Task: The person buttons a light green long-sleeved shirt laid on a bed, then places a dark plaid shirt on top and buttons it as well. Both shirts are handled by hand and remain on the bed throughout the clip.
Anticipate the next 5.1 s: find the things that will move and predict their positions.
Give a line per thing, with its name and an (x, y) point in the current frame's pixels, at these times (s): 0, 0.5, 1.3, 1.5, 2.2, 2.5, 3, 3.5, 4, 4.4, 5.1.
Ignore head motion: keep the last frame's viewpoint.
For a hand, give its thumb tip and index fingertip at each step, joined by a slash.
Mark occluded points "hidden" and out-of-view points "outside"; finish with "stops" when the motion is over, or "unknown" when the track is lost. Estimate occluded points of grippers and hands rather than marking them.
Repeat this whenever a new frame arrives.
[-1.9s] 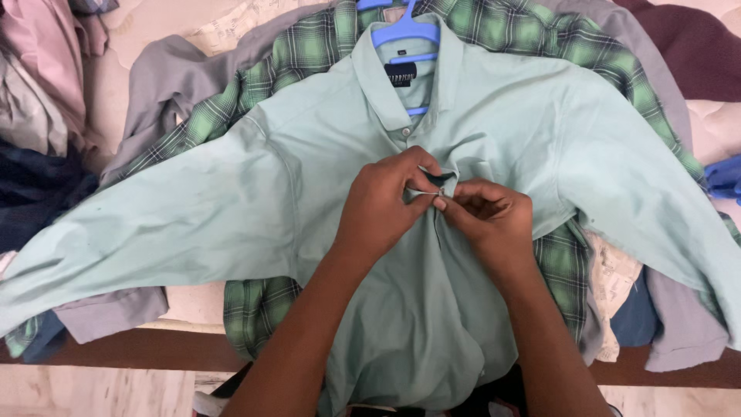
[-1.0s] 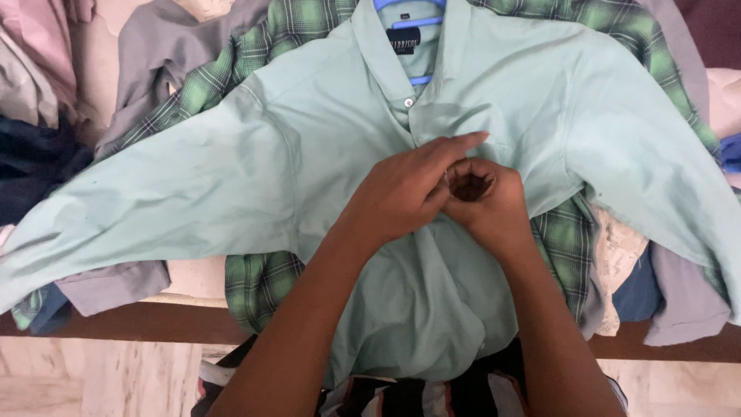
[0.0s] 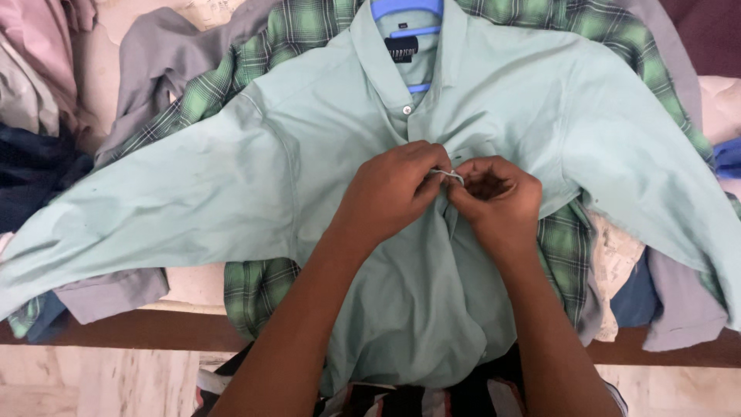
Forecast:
left hand: (439, 178)/(440, 173) (442, 178)/(444, 166) (435, 186)/(437, 173) (446, 173)/(435, 173) (442, 172)/(446, 168) (444, 171)/(447, 167) (442, 173)/(444, 169) (442, 173)/(441, 169) (448, 177)/(410, 187) (439, 204)/(443, 201) (429, 231)/(448, 208)
right hand: (450, 182)/(457, 172) (450, 180)/(458, 170) (451, 180)/(459, 173) (452, 177)/(459, 169) (450, 177)/(457, 173) (455, 175)/(462, 172) (453, 180)/(457, 173) (450, 183)/(456, 178) (464, 174)/(466, 163) (475, 168)/(482, 153) (457, 189)/(481, 161)

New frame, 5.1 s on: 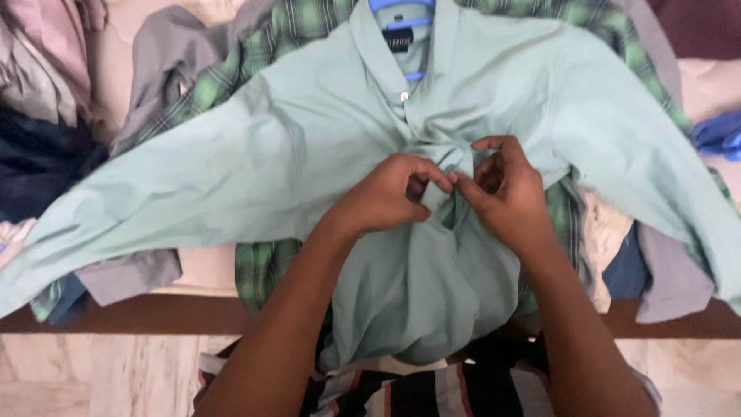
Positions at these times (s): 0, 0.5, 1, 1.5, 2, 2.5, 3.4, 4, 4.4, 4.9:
left hand: (428, 218)/(446, 196) (427, 190)/(418, 181) (433, 182)/(427, 173) (441, 180)/(435, 169) (449, 186)/(442, 178) (446, 187)/(445, 179) (452, 191)/(447, 186) (444, 194)/(444, 187) (448, 195)/(443, 188) (434, 177)/(436, 153)
right hand: (456, 177)/(479, 150) (453, 183)/(466, 178) (469, 171)/(469, 168) (490, 152)/(487, 153) (478, 170)/(480, 155) (478, 181)/(488, 176) (466, 185)/(467, 181) (463, 191)/(462, 182) (453, 197)/(455, 188) (452, 194)/(459, 186)

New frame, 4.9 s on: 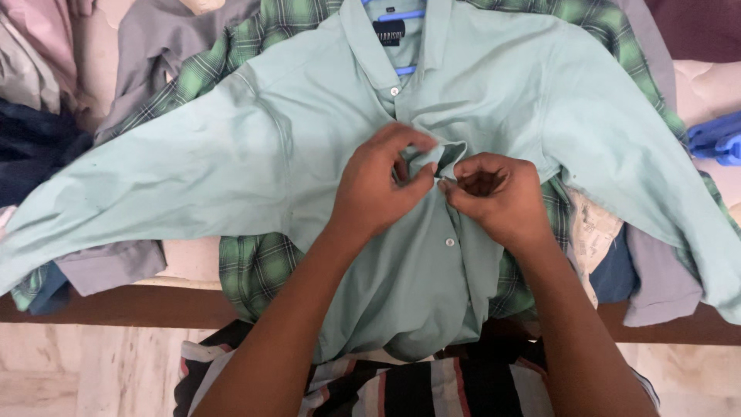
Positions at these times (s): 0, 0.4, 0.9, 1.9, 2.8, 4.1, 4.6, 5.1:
left hand: (428, 170)/(430, 146) (436, 184)/(458, 153) (433, 184)/(429, 177) (441, 163)/(446, 146) (456, 190)/(450, 158) (425, 228)/(421, 217) (434, 228)/(421, 218) (436, 189)/(401, 195)
right hand: (446, 188)/(453, 180) (443, 193)/(446, 182) (452, 182)/(454, 170) (460, 176)/(461, 162) (463, 172)/(468, 162) (441, 204)/(440, 201) (459, 185)/(454, 190) (473, 163)/(472, 158)

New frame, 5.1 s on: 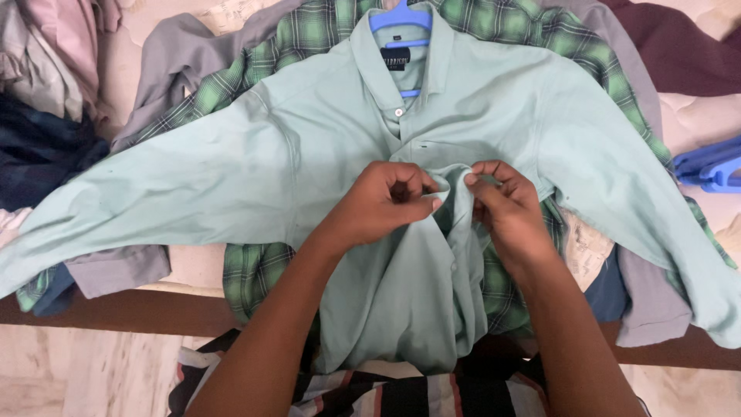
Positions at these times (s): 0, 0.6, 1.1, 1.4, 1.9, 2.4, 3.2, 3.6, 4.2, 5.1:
left hand: (435, 205)/(402, 210) (425, 187)/(398, 179) (425, 206)/(414, 189) (423, 199)/(415, 193) (428, 204)/(423, 198) (419, 205)/(403, 202) (432, 204)/(420, 196) (430, 204)/(424, 193) stops
right hand: (471, 181)/(470, 176) (461, 186)/(464, 171) (450, 195)/(456, 166) (444, 194)/(448, 181) (435, 195)/(439, 184) (444, 195)/(447, 174) (444, 196)/(450, 169) (442, 195)/(447, 176) (441, 197)/(443, 175) (442, 193)/(444, 199)

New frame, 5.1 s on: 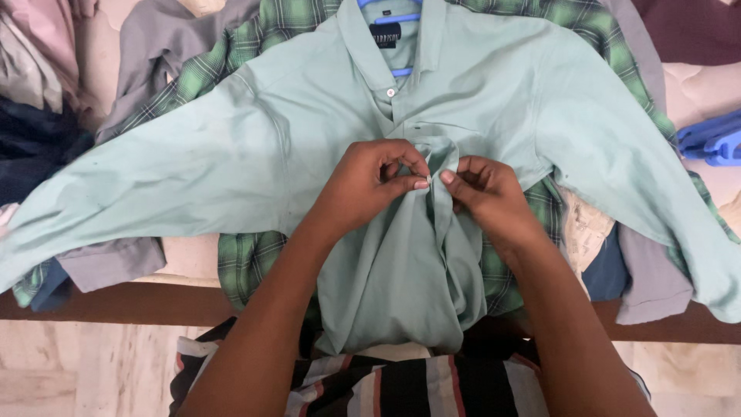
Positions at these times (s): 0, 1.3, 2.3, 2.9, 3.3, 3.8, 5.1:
left hand: (426, 187)/(424, 174) (420, 184)/(411, 167) (416, 167)/(428, 144) (428, 183)/(429, 174) (423, 181)/(428, 170) (429, 176)/(429, 167) (419, 245)/(408, 228)
right hand: (440, 175)/(443, 181) (431, 185)/(430, 174) (428, 187)/(433, 177) (438, 189)/(443, 177) (436, 186)/(440, 170) (444, 176)/(445, 166) (437, 198)/(446, 193)

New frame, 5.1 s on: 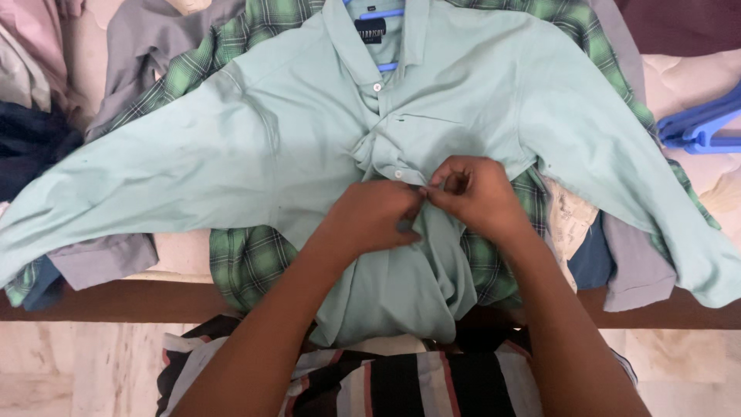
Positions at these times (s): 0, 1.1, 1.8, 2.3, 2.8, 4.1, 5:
left hand: (411, 240)/(399, 224) (409, 229)/(407, 216) (418, 195)/(415, 189) (417, 198)/(410, 194) (416, 200)/(408, 194) (420, 197)/(414, 192) (420, 194)/(414, 192)

